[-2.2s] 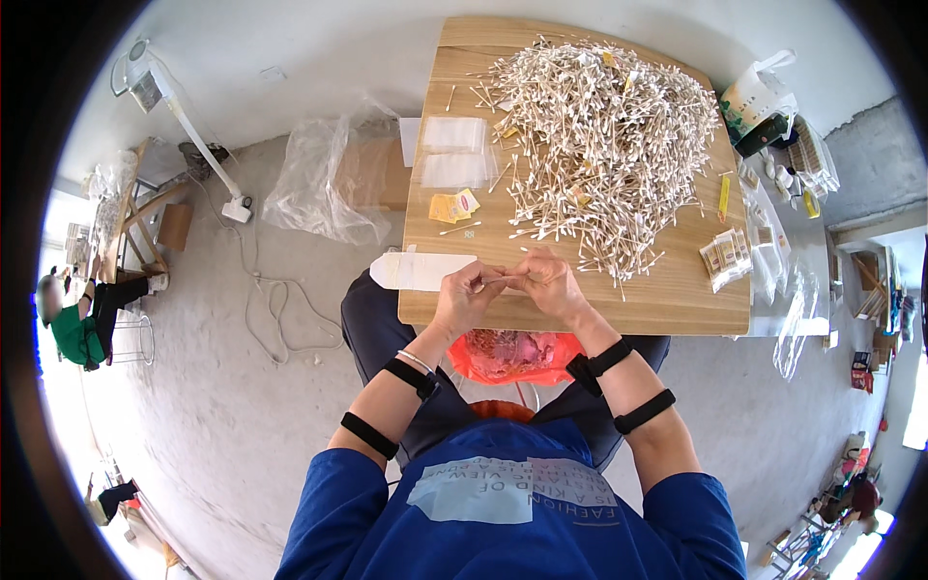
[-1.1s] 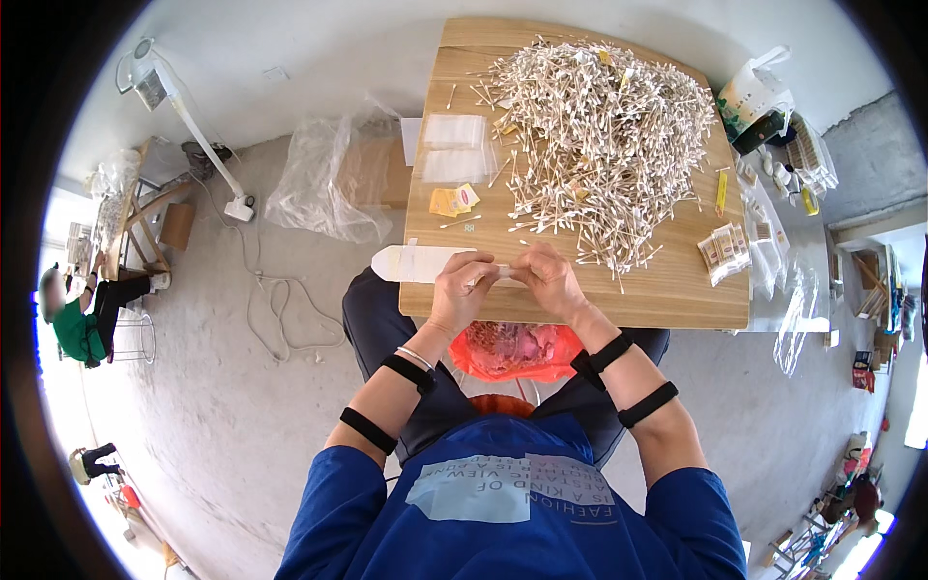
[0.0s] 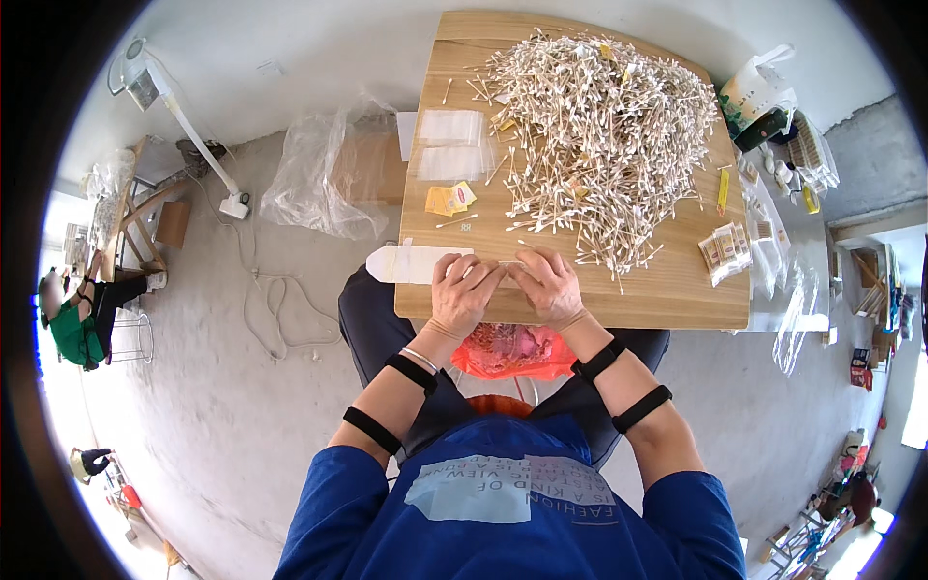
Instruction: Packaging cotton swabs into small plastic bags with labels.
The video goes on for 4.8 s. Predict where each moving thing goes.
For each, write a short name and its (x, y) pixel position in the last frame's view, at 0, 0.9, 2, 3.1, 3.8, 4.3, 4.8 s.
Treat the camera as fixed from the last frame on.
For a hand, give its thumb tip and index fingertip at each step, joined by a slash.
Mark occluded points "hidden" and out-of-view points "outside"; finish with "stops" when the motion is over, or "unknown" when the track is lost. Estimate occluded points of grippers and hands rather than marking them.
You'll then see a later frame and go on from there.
right hand: (521, 284)/(514, 266) (519, 278)/(513, 260) (510, 269)/(513, 266) stops

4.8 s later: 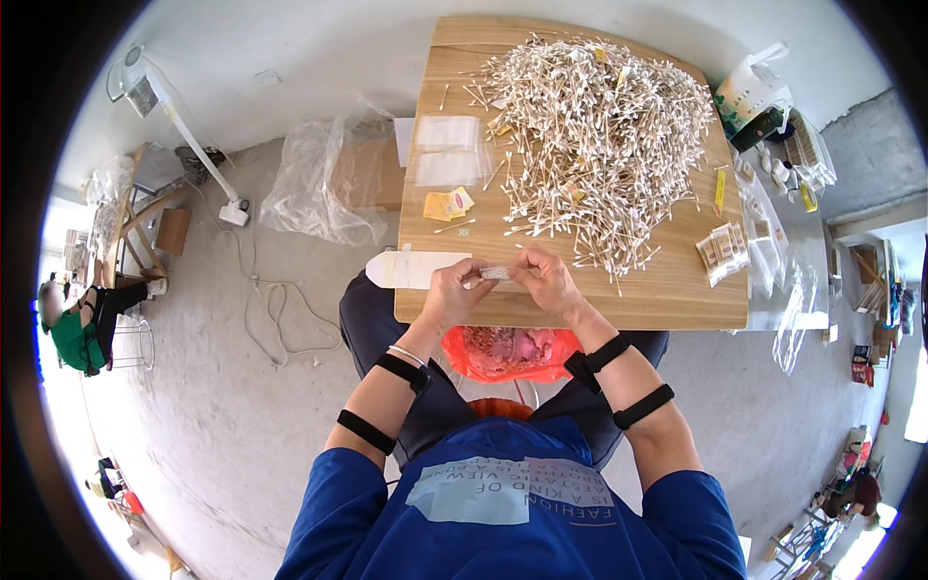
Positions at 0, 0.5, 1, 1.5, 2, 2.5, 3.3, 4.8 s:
right hand: (511, 273)/(515, 272) (510, 273)/(513, 272) (522, 277)/(518, 260) (516, 286)/(511, 269) (512, 287)/(508, 269) (517, 293)/(513, 264) (508, 291)/(507, 281) (508, 281)/(511, 282)

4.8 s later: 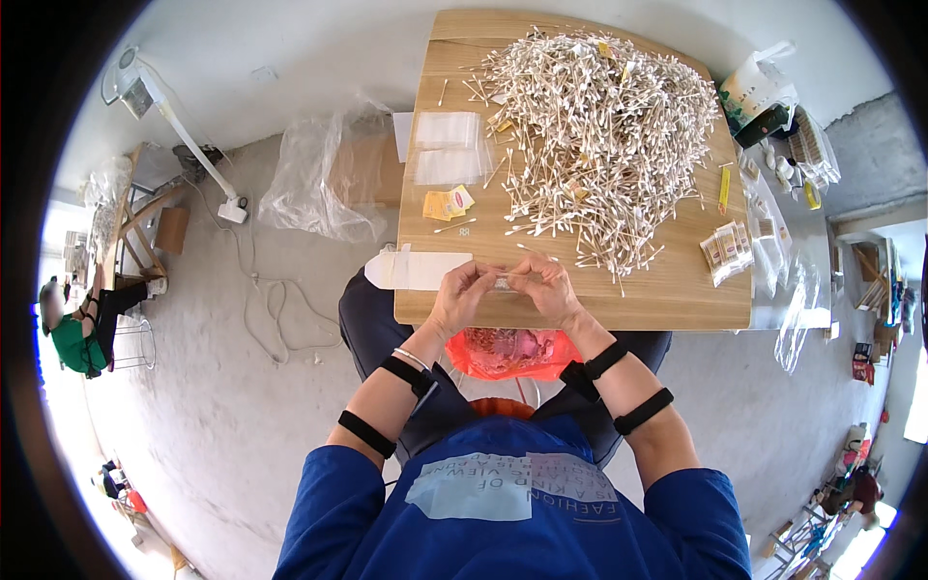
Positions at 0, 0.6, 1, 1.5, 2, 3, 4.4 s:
small clear plastic bag of cotton swabs with label: (502, 281) (504, 281) (504, 278) (504, 259) (503, 256) (502, 258) (503, 309)
left hand: (493, 280)/(499, 278) (491, 283)/(496, 273) (486, 291)/(498, 280) (486, 275)/(500, 260) (487, 278)/(501, 259) (491, 263)/(496, 251) (489, 273)/(489, 270)
right hand: (509, 282)/(513, 283) (511, 284)/(511, 279) (523, 292)/(515, 280) (521, 274)/(515, 260) (522, 275)/(514, 257) (521, 267)/(516, 256) (529, 291)/(533, 292)

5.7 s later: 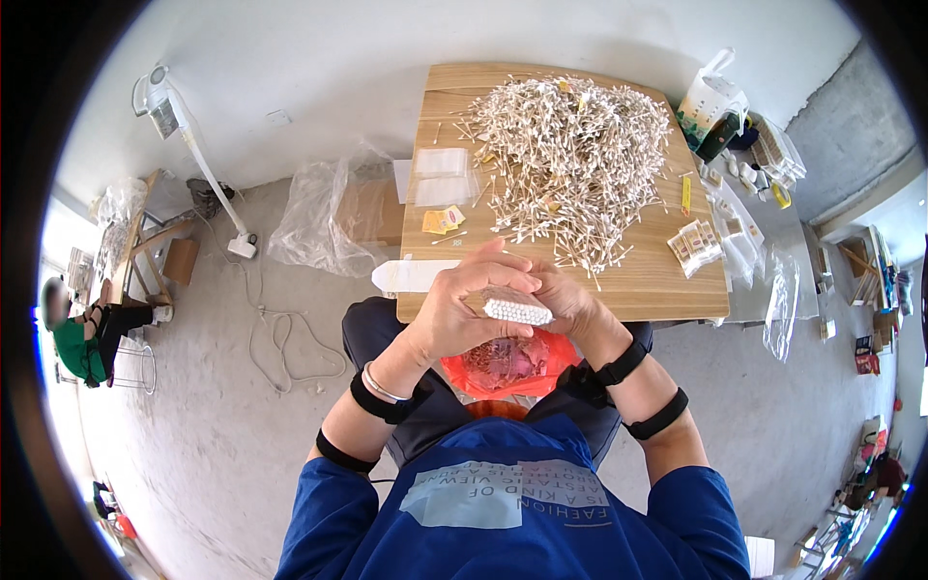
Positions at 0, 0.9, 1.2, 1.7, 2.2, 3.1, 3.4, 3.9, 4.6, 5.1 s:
small clear plastic bag of cotton swabs with label: (513, 307) (520, 313) (524, 313) (525, 306) (524, 307) (502, 306) (496, 297) (446, 286) (478, 279) (485, 282)
left hand: (531, 329)/(530, 298) (537, 347)/(544, 306) (521, 344)/(534, 303) (523, 332)/(530, 292) (500, 302)/(522, 291) (461, 256)/(481, 245) (492, 295)/(492, 283) (434, 283)/(435, 275) (474, 283)/(473, 277) (481, 283)/(481, 278)
right hand: (509, 271)/(487, 275) (507, 291)/(482, 284) (507, 285)/(492, 290) (520, 281)/(491, 284) (515, 281)/(490, 278) (503, 270)/(503, 281) (491, 284)/(502, 281) (505, 302)/(501, 269) (526, 313)/(522, 289) (547, 311)/(548, 287)

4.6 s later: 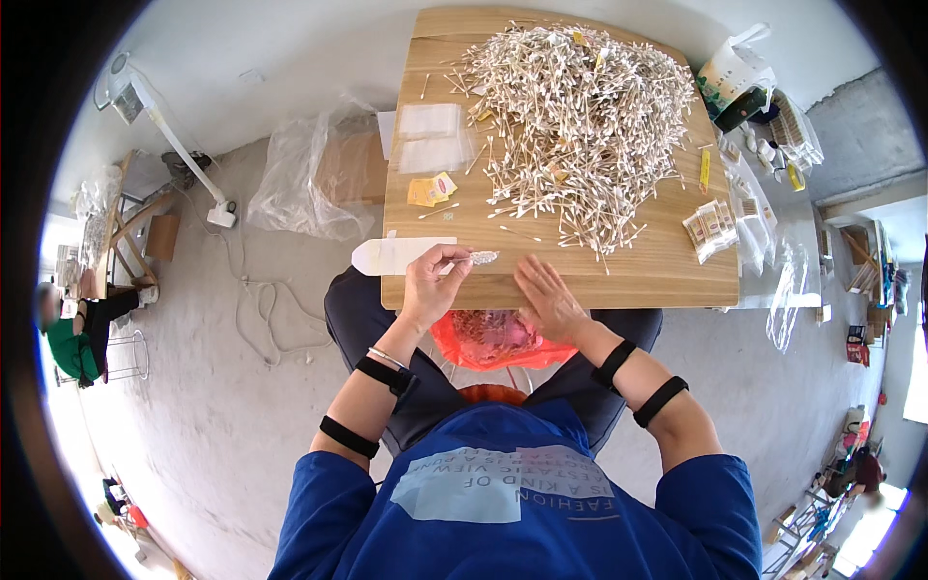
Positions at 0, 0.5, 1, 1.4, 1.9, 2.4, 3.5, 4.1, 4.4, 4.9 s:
small clear plastic bag of cotton swabs with label: (473, 260) (482, 262) (517, 271) (505, 267) (510, 268) stops
left hand: (468, 264)/(468, 257) (477, 263)/(477, 257) (501, 274)/(502, 263) (510, 278)/(509, 256) (511, 276)/(510, 258) (510, 276)/(510, 261) (508, 276)/(505, 267) (500, 265)/(509, 262) (501, 263)/(508, 263) (502, 267)/(504, 269)
right hand: (526, 295)/(522, 268) (549, 292)/(551, 265) (525, 277)/(528, 255) (520, 273)/(520, 263) (521, 277)/(518, 258) (524, 273)/(520, 261) (524, 274)/(518, 266) stops

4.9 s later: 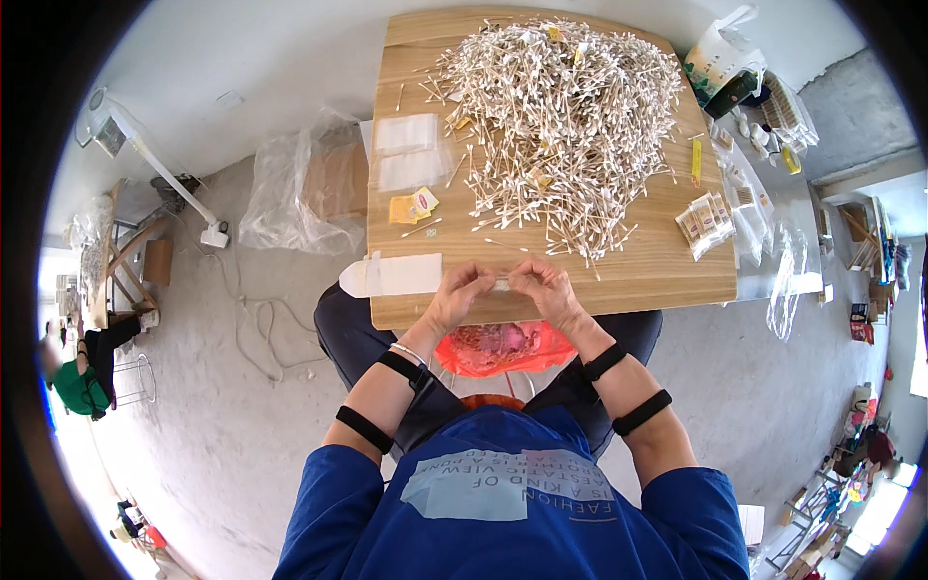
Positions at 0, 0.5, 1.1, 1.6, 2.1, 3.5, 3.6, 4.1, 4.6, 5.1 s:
left hand: (489, 280)/(492, 281) (488, 288)/(497, 277) (484, 302)/(497, 284) (479, 300)/(496, 283) (484, 301)/(496, 283) (490, 288)/(492, 273) (494, 280)/(490, 265) (491, 273)/(488, 272) (494, 279)/(490, 273) (501, 287)/(491, 269)
right hand: (510, 280)/(511, 281) (511, 284)/(512, 279) (518, 300)/(510, 284) (514, 303)/(511, 289) (514, 302)/(510, 288) (509, 291)/(507, 280) (507, 281)/(506, 273) stops

